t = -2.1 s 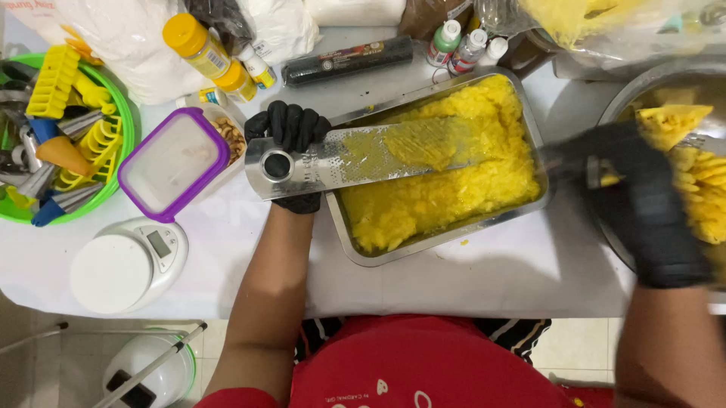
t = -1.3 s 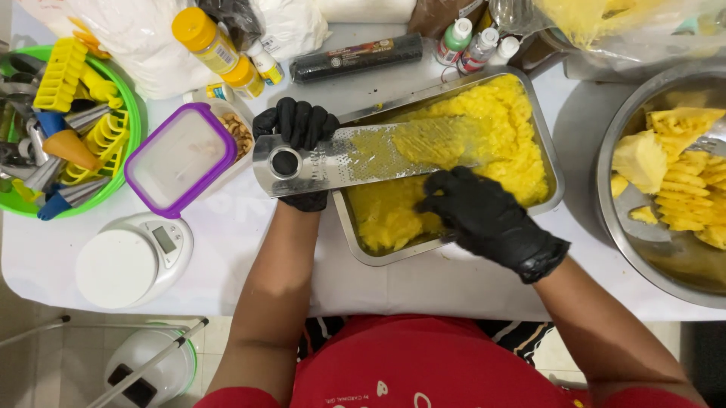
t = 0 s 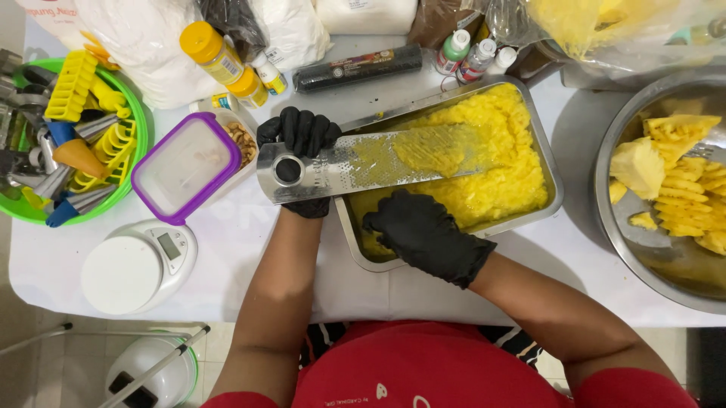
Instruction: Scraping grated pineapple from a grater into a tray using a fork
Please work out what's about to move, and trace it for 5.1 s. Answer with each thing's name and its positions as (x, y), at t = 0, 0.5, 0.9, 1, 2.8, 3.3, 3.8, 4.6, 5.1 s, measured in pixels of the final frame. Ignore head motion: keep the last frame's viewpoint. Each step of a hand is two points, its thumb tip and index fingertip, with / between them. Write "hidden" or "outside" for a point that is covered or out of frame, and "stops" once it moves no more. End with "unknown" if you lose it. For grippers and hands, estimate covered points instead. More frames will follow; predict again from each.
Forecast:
metal fork: hidden hidden hidden hidden (651, 151) (461, 164) (456, 163) (473, 172) (474, 146)
left hand: (266, 127)/(281, 149) (271, 130)/(282, 153) (273, 131)/(282, 152) (282, 138)/(289, 155) (268, 128)/(280, 148) (271, 127)/(283, 149) (273, 126)/(283, 149) stops
right hand: (386, 237)/(371, 227) (421, 154)/(422, 143) (420, 161)/(421, 149) (425, 158)/(427, 147) (628, 213)/(597, 150) (472, 181)/(463, 150) (463, 180)/(450, 160) (478, 187)/(465, 166) (481, 167)/(473, 135)

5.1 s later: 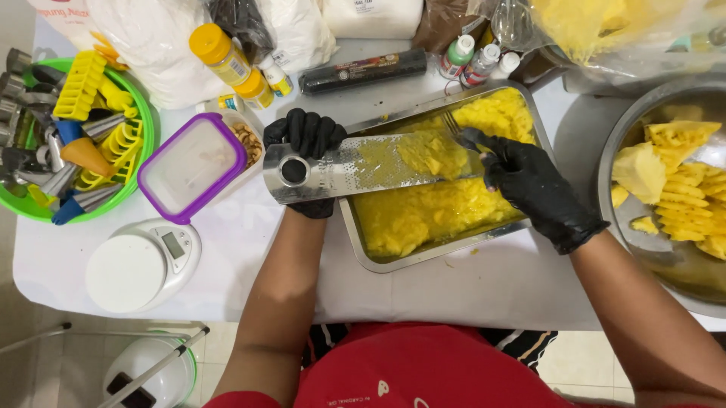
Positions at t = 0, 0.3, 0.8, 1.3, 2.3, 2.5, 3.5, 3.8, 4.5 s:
metal fork: (478, 148) (463, 160) (459, 170) (471, 178) (465, 163) (475, 169) (482, 161) (461, 184) (450, 170)
right hand: (485, 169)/(476, 137) (466, 168)/(456, 148) (459, 196)/(464, 183) (492, 198)/(464, 163) (483, 189)/(472, 159) (488, 195)/(478, 166) (498, 175)/(487, 146) (479, 205)/(468, 177) (469, 204)/(458, 171)

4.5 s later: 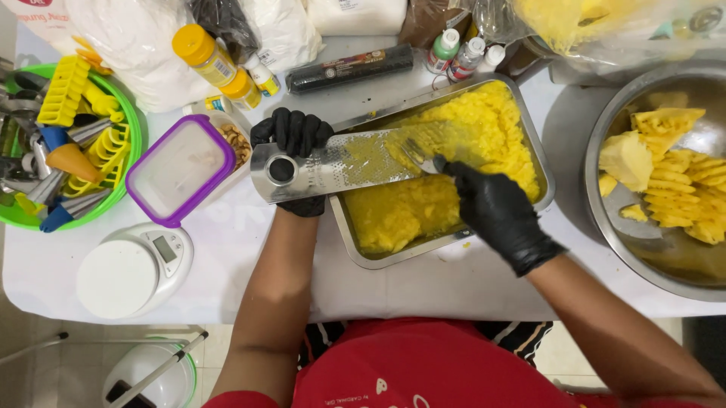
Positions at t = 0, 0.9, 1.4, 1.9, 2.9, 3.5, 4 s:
metal fork: (441, 168) (462, 172) (445, 165) (473, 174) (458, 161) (449, 156) (463, 162)
left hand: (260, 130)/(276, 152) (275, 155)/(287, 168) (260, 136)/(277, 153) (257, 133)/(276, 148) (272, 142)/(282, 158) (276, 147)/(284, 162) (285, 150)/(292, 166)
right hand: (461, 200)/(449, 168) (485, 200)/(469, 172) (468, 182)/(453, 162) (497, 200)/(476, 161) (471, 175)/(461, 155) (465, 175)/(456, 152) (480, 186)/(468, 154)

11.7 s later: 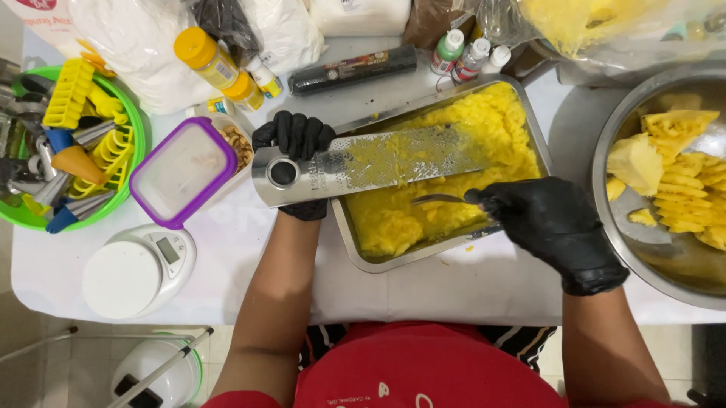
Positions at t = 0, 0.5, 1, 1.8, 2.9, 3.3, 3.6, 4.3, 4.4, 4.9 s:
metal fork: (465, 202) (443, 224) (449, 202) (474, 162) (490, 166) (454, 151) (456, 154) (460, 155) (465, 159) (491, 141)
soft pineapple lump: (392, 231) (392, 237) (403, 211) (435, 147) (438, 148) (437, 154) (439, 155) (434, 152) (434, 153) (440, 153)
right hand: (486, 199)/(476, 192) (439, 225)/(438, 212) (440, 197)/(440, 203) (490, 182)/(493, 161) (516, 188)/(476, 160) (462, 157)/(443, 149) (463, 155)/(447, 146) (466, 164)/(455, 147) (472, 165)/(460, 148) (489, 144)/(470, 133)

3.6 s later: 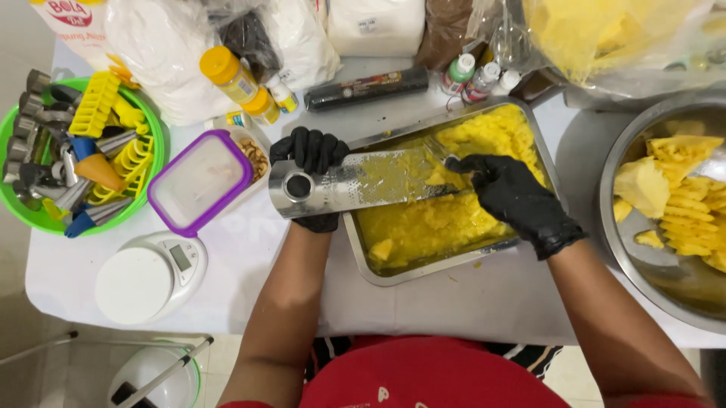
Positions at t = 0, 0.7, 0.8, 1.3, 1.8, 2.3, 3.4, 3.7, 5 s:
metal fork: (463, 171) (467, 172) (471, 175) (497, 159) (484, 170) (484, 173) (461, 182) stops
soft pineapple lump: (447, 171) (442, 168) (442, 169) (448, 169) (450, 169) (452, 157) hidden hidden hidden
left hand: (277, 150)/(288, 166) (280, 141)/(292, 161) (282, 144)/(293, 163) (278, 149)/(290, 166) (274, 160)/(287, 169) (263, 153)/(276, 164) (281, 150)/(291, 165) (290, 144)/(296, 165) (289, 140)/(294, 162)
right hand: (470, 171)/(454, 163) (472, 181)/(462, 164) (478, 182)/(467, 165) (495, 162)/(477, 151) (480, 185)/(474, 158) (506, 208)/(508, 195) (476, 181)/(462, 165) (506, 161)/(504, 143) (548, 190)/(532, 163)

